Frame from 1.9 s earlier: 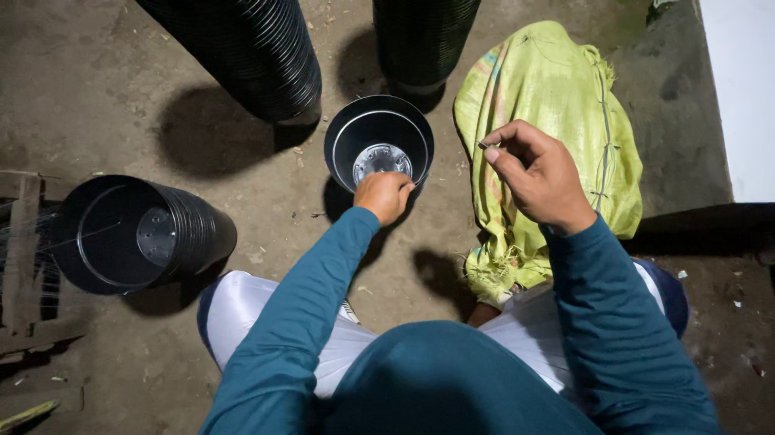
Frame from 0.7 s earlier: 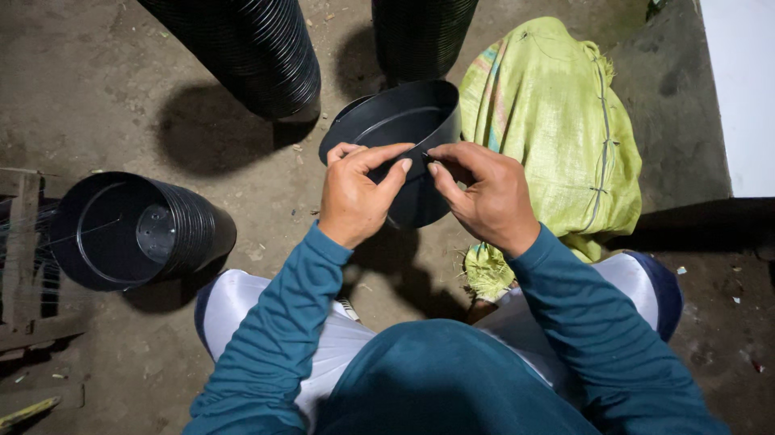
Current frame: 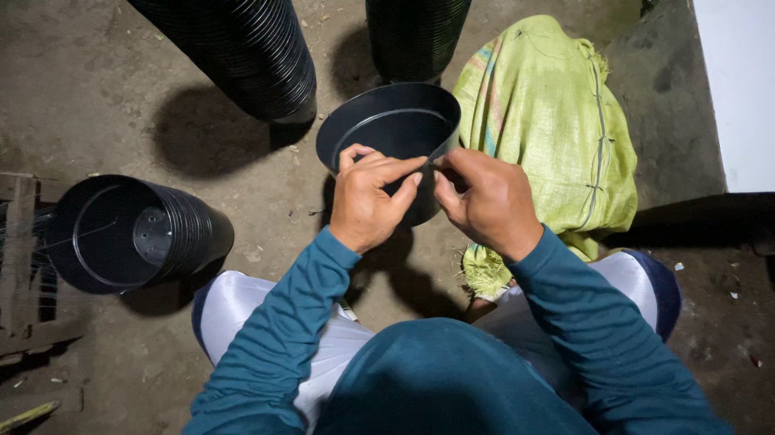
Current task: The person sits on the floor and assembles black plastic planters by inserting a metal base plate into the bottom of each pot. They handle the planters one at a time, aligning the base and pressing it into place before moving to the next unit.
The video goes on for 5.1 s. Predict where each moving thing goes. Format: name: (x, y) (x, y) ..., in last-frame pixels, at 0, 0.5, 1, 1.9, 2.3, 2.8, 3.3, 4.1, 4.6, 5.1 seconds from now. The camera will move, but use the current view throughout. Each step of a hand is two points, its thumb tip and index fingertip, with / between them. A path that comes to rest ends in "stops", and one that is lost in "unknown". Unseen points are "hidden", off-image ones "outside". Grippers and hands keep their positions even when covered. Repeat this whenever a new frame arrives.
small pointed awl: (441, 170) (455, 181) (515, 136) (558, 104) (491, 125) (411, 173) (416, 172) (464, 174) (532, 111) (528, 109)
black plastic planter pot: (392, 145) (396, 142) (410, 119) (449, 163) (383, 140) (378, 139) (379, 138) (377, 139) (443, 172) (454, 195)
left hand: (417, 178)/(420, 162) (415, 189)/(425, 173) (440, 209)/(453, 189) (407, 254)/(425, 244) (394, 194)/(394, 183) (395, 171)/(394, 159) (400, 172)/(400, 159) (414, 185)/(416, 170) (463, 271)/(469, 236) (423, 280)/(432, 269)
right hand: (435, 177)/(444, 165) (454, 184)/(453, 175) (485, 141)/(500, 146) (518, 112)/(537, 127) (492, 121)/(486, 128) (409, 176)/(412, 164) (414, 177)/(417, 165) (466, 167)/(462, 174) (499, 119)/(509, 128) (496, 124)/(515, 131)

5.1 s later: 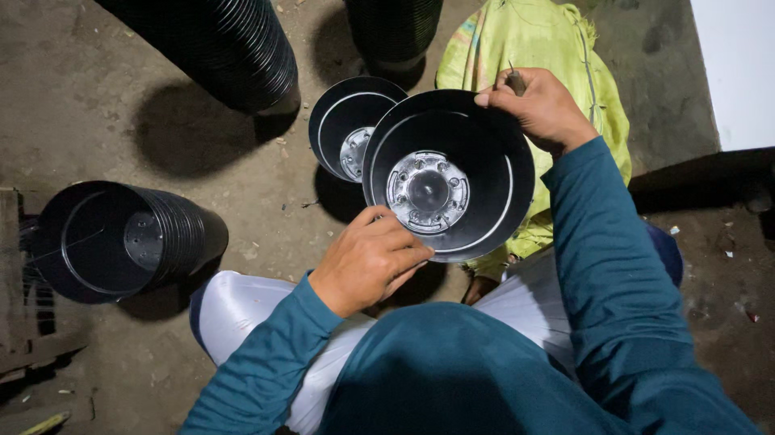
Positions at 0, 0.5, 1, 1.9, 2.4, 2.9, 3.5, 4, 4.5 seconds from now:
small pointed awl: (515, 81) (422, 151) (407, 165) (413, 160) (502, 118) (472, 120) (467, 124) (424, 136) (403, 145)
black plastic planter pot: (446, 176) (352, 138) (362, 137) (368, 130) hidden hidden hidden hidden hidden
left hand: (420, 265)/(428, 253) (378, 169)/(378, 158) (384, 166)/(385, 155) (402, 167)/(403, 152) outside (312, 19)/outside (398, 169)/(391, 175) (355, 119)/(344, 106) (382, 145)/(381, 133)
right hand: (483, 100)/(503, 105) (429, 159)/(427, 143) (405, 173)/(406, 156) (408, 167)/(418, 156) (500, 126)/(499, 119) (472, 127)/(473, 120) (468, 130)/(470, 126) (425, 144)/(423, 129) (400, 150)/(401, 138)

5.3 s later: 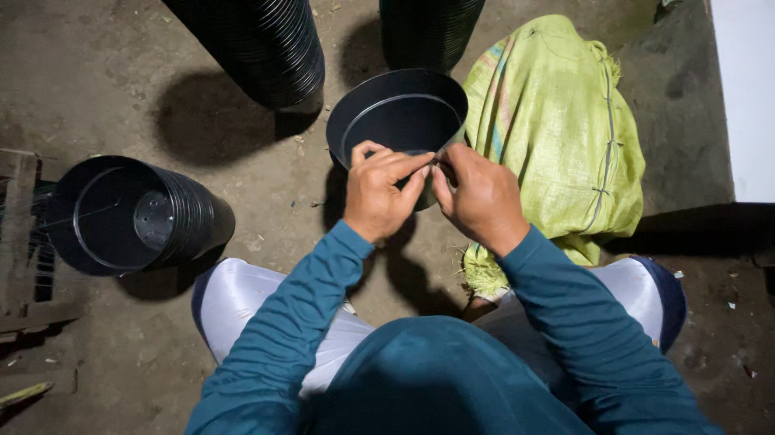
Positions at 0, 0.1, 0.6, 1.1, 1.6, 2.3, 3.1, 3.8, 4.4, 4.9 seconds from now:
small pointed awl: (438, 164) (442, 162) (502, 138) (581, 103) (429, 161) (428, 168) (434, 172) (560, 111) (558, 96) (441, 162)
black plastic planter pot: (398, 133) (399, 132) (400, 125) (468, 149) (378, 146) (386, 144) (384, 136) (465, 163) (469, 166) (388, 139)
left hand: (425, 168)/(430, 154) (423, 171)/(429, 158) (449, 187)/(460, 167) (402, 238)/(424, 222) (396, 164)/(400, 152) (406, 166)/(408, 154) (415, 183)/(420, 169) (464, 252)/(469, 235) (422, 254)/(439, 239) (406, 170)/(408, 160)
right hand: (433, 170)/(444, 160) (438, 172)/(446, 159) (467, 143)/(478, 148) (550, 114)/(570, 127) (432, 168)/(434, 155) (424, 173)/(428, 162) (434, 183)/(441, 174) (526, 116)/(532, 127) (533, 98)/(529, 107) (438, 168)/(441, 153)

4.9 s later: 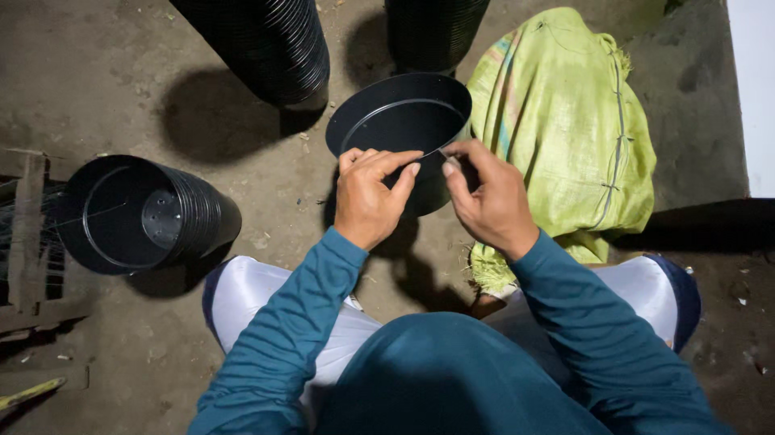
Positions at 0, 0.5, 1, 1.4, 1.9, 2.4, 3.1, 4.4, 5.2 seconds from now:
small pointed awl: (452, 161) (442, 172) (447, 176) (448, 176) (510, 145) (494, 140) (509, 132) (447, 162) (453, 177)
black plastic planter pot: (401, 138) (403, 139) (405, 139) (401, 137) outside hidden hidden hidden hidden
black plastic planter pot: (390, 136) (390, 136) (390, 136) (390, 136) (390, 136) (390, 136) (391, 137) (419, 151) (415, 134)
left hand: (416, 169)/(418, 159) (420, 164)/(420, 157) (424, 170)/(426, 160) (433, 182)/(438, 164) (394, 27)/(398, 2) outside (421, 177)/(414, 182) (427, 164)/(426, 149) (426, 186)/(435, 168)
right hand: (448, 167)/(452, 151) (437, 176)/(442, 164) (441, 178)/(446, 168) (441, 179)/(453, 170) (512, 156)/(508, 147) (493, 149)/(493, 141) (505, 139)/(506, 134) (444, 168)/(449, 155) (452, 186)/(455, 173)

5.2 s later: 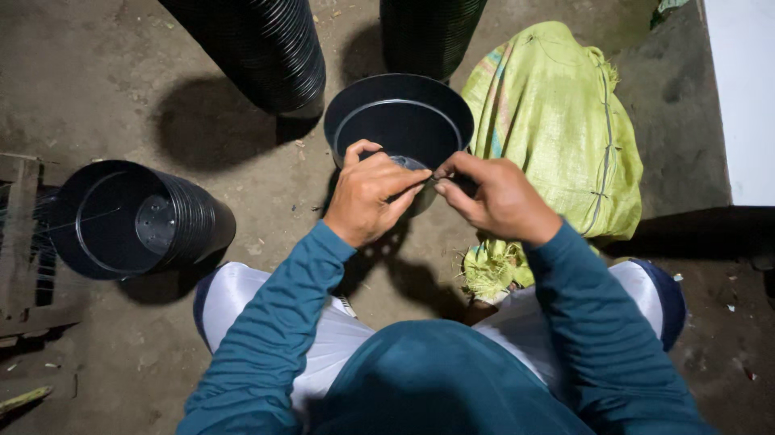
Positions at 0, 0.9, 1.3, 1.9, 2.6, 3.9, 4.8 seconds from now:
small pointed awl: (441, 181) (570, 111) (480, 129) (415, 175) (429, 183) (536, 121) (427, 182)
black plastic planter pot: (398, 139) (467, 155) (384, 149) (374, 146) (375, 141) (479, 201) (385, 150)
left hand: (414, 190)/(423, 173) (395, 235)/(422, 226) (391, 171)/(392, 160) (397, 170)/(396, 158) (421, 189)/(422, 174) (425, 285)/(444, 273) (403, 177)/(404, 164)
right hand: (440, 190)/(442, 177) (540, 122)/(558, 134) (479, 133)/(479, 129) (414, 181)/(414, 166) (423, 190)/(432, 179) (505, 137)/(534, 143) (421, 186)/(423, 172)

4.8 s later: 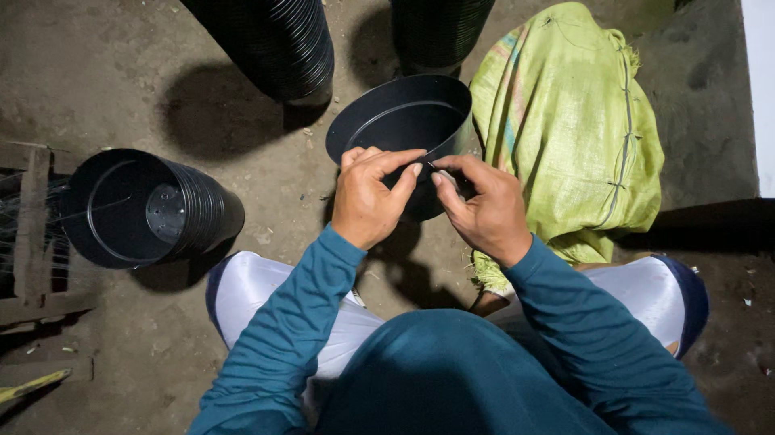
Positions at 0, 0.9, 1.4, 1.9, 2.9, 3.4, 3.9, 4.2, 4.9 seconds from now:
small pointed awl: (442, 174) (446, 170) (526, 156) (511, 145) (509, 144) (499, 153) (496, 153) (499, 149) (443, 153)
black plastic planter pot: (396, 133) (396, 133) (396, 133) (396, 133) (390, 130) (391, 139) (390, 138) (381, 125) (406, 145)
left hand: (417, 168)/(419, 154) (434, 177)/(438, 158) unknown
right hand: (436, 178)/(438, 164) (440, 176)/(453, 164) (520, 163)/(519, 152) (501, 151)/(503, 141) (497, 145)/(502, 137) (489, 156)/(492, 148) (485, 157)/(491, 149) (489, 151)/(494, 144) (438, 155)/(441, 144)

